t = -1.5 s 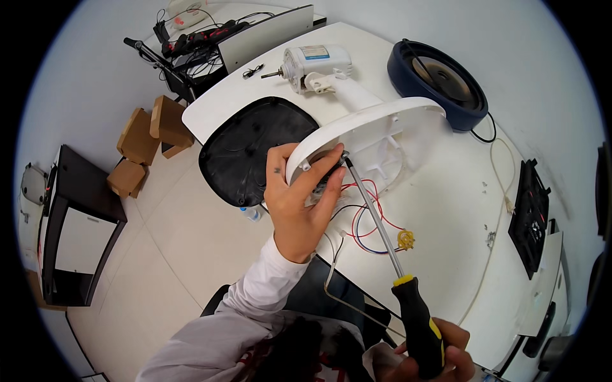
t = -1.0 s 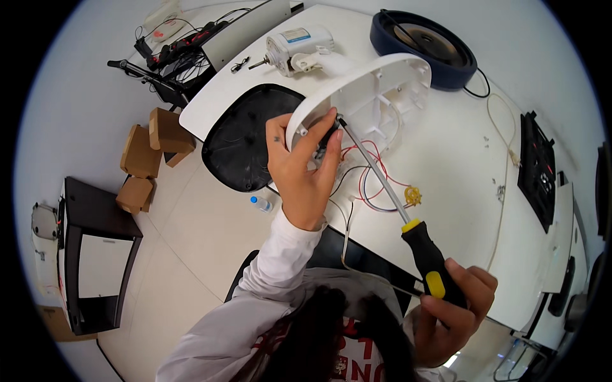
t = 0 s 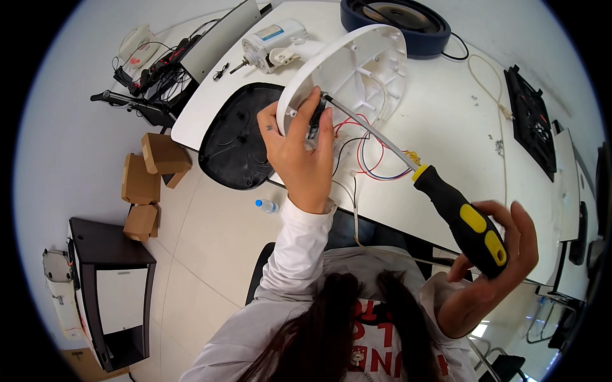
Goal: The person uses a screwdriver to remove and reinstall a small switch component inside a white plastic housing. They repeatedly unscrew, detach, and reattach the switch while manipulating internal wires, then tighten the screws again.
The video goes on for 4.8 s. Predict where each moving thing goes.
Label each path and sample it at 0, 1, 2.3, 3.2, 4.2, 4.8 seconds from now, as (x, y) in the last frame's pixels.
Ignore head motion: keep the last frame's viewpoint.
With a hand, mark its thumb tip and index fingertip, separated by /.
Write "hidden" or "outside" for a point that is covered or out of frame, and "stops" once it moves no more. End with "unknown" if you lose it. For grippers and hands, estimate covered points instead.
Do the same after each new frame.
black and yellow screwdriver: (420, 173) (420, 166) (429, 165) (428, 163) (423, 168) (430, 161)
small silver screw: (323, 95) (326, 94) (336, 93) stops
left hand: (327, 116)/(318, 92) (322, 116)/(315, 93) (318, 112)/(323, 94) (319, 108)/(320, 95) stops
right hand: (483, 274)/(505, 209) (456, 241)/(480, 229) (464, 235)/(490, 227) (471, 249)/(516, 196) (453, 244)/(512, 202) (472, 232)/(489, 212)

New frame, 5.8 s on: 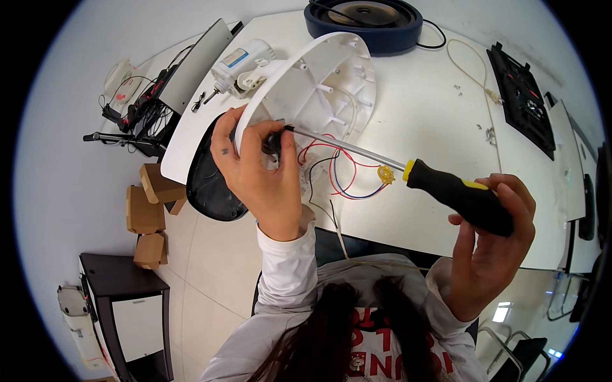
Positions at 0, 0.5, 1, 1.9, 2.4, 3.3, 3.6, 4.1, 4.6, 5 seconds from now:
black and yellow screwdriver: (408, 170) (408, 181) (550, 176) (543, 238) (534, 232) (490, 200) (492, 199) (490, 198) stops
white plastic fan housing: (309, 95) (307, 95) (309, 110) (309, 110) (309, 110) (307, 106) (305, 107) stops
left hand: (285, 137)/(277, 124) (283, 137)/(283, 124) (351, 172)/(358, 160) (450, 97)/(450, 91) (488, 139)/(495, 123) (295, 152)/(277, 138) (291, 153)/(276, 139) (294, 153)/(281, 137) (293, 153)/(278, 135) (297, 153)/(274, 132)
right hand: (464, 220)/(501, 185) (459, 232)/(492, 214) (561, 232)/(569, 219) (546, 277)/(548, 272) (542, 264)/(542, 245) (524, 233)/(526, 219) (524, 230)/(529, 218) (521, 229)/(527, 218) (517, 230)/(524, 219) (515, 229)/(523, 220)

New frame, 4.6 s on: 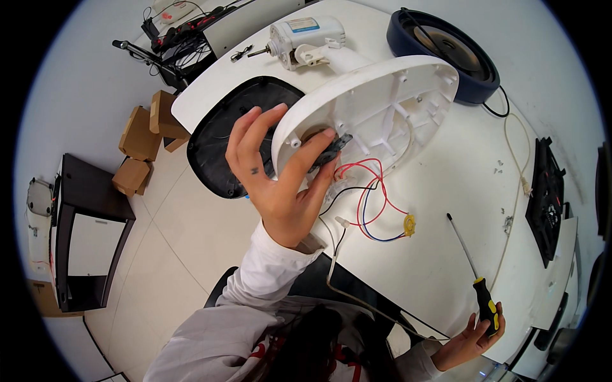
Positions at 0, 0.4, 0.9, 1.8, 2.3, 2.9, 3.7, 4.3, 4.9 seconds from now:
black and yellow screwdriver: (478, 279) (478, 279) (466, 279) (462, 224) (456, 216) (452, 220) (444, 226) (456, 223) (470, 219)
left hand: (328, 159)/(326, 135) (332, 161)/(323, 131) (327, 179)/(292, 147) (318, 155)/(291, 126) (311, 160)/(282, 127) (312, 161)/(285, 129) (316, 165)/(285, 129) (315, 165)/(291, 129) (311, 169)/(291, 136)
right hand: (492, 321)/(501, 313) (490, 319)/(499, 314) (467, 320)/(487, 302) (459, 278)/(474, 249) (452, 272)/(468, 241) (447, 278)/(465, 246) (429, 282)/(460, 254) (458, 277)/(473, 250) (482, 269)/(494, 248)

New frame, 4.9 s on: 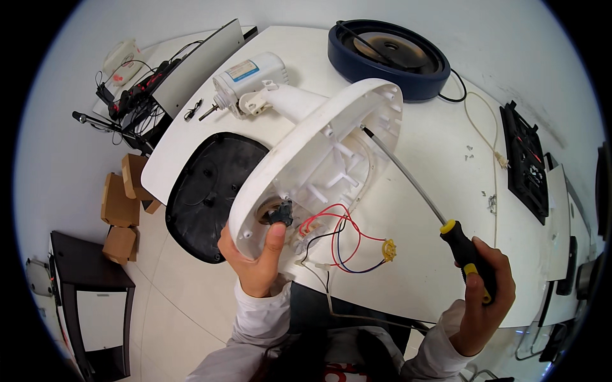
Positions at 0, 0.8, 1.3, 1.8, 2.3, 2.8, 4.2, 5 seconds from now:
black and yellow screwdriver: (447, 226) (456, 209) (466, 201) (468, 202) (466, 205) (470, 203) (469, 200) (463, 205)
left hand: (281, 227)/(255, 196) (286, 221)/(264, 193) (289, 221)/(271, 193) (288, 219)/(270, 193) (289, 219)/(271, 194) (294, 221)/(278, 195) stops
right hand: (469, 271)/(478, 245) (473, 254)/(484, 221) (490, 239)/(497, 206) (487, 233)/(496, 205) (485, 243)/(490, 217) (494, 233)/(492, 208) (479, 231)/(483, 188) (474, 228)/(472, 194)

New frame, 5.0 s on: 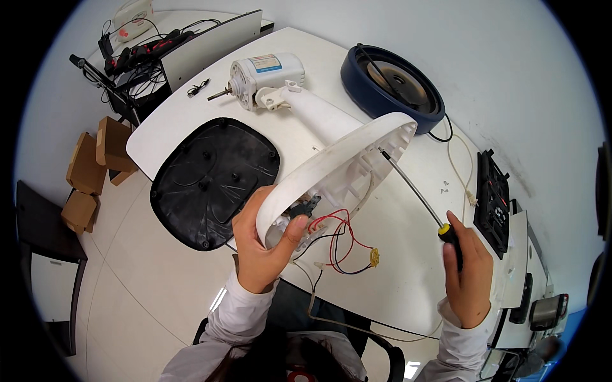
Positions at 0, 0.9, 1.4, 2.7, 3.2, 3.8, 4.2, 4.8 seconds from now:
black and yellow screwdriver: (444, 228) (445, 225) (443, 224) (462, 253) (465, 256) (427, 304) (426, 306) (421, 308)
white plastic fan housing: (338, 177) (337, 177) (335, 177) (323, 164) (336, 168) stops
small silver screw: (381, 149) (380, 150) (379, 148) (442, 212) (443, 210) (352, 278) (362, 293) (351, 295)
left hand: (307, 219)/(293, 191) (305, 218)/(292, 190) (306, 218)/(289, 190) (286, 209)/(264, 184) (297, 224)/(257, 176) (367, 294)/(371, 269) (363, 301)/(372, 286) (352, 304)/(362, 288)
right hand: (450, 247)/(452, 220) (452, 244)/(456, 215) (445, 242)/(453, 217) (466, 271)/(466, 257) (467, 276)/(469, 259) (426, 315)/(428, 306) (425, 316)/(426, 309) (421, 317)/(422, 312)

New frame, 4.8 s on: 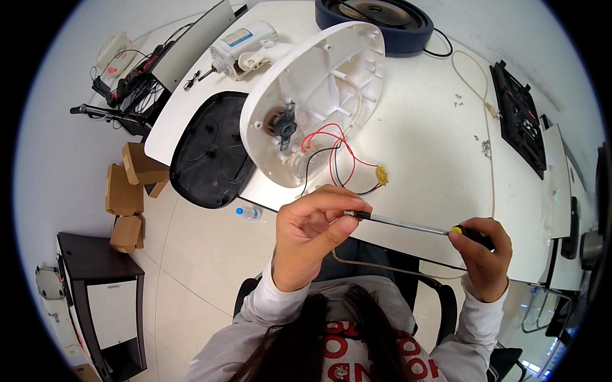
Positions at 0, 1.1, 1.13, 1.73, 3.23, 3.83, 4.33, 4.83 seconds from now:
black and yellow screwdriver: (451, 232) (509, 261) (509, 261) (502, 259) (499, 261) (499, 262) stops
left hand: (352, 224)/(358, 203) (460, 151)/(459, 150) (460, 147)/(460, 146) (467, 137)/(467, 128) (266, 121)/(255, 101) (263, 120)/(255, 99) (269, 122)/(259, 97) (270, 123)/(260, 99)
right hand: (456, 244)/(452, 235) (505, 271)/(511, 254) (504, 272)/(510, 255) (498, 270)/(505, 252) (498, 273)/(501, 256) stops

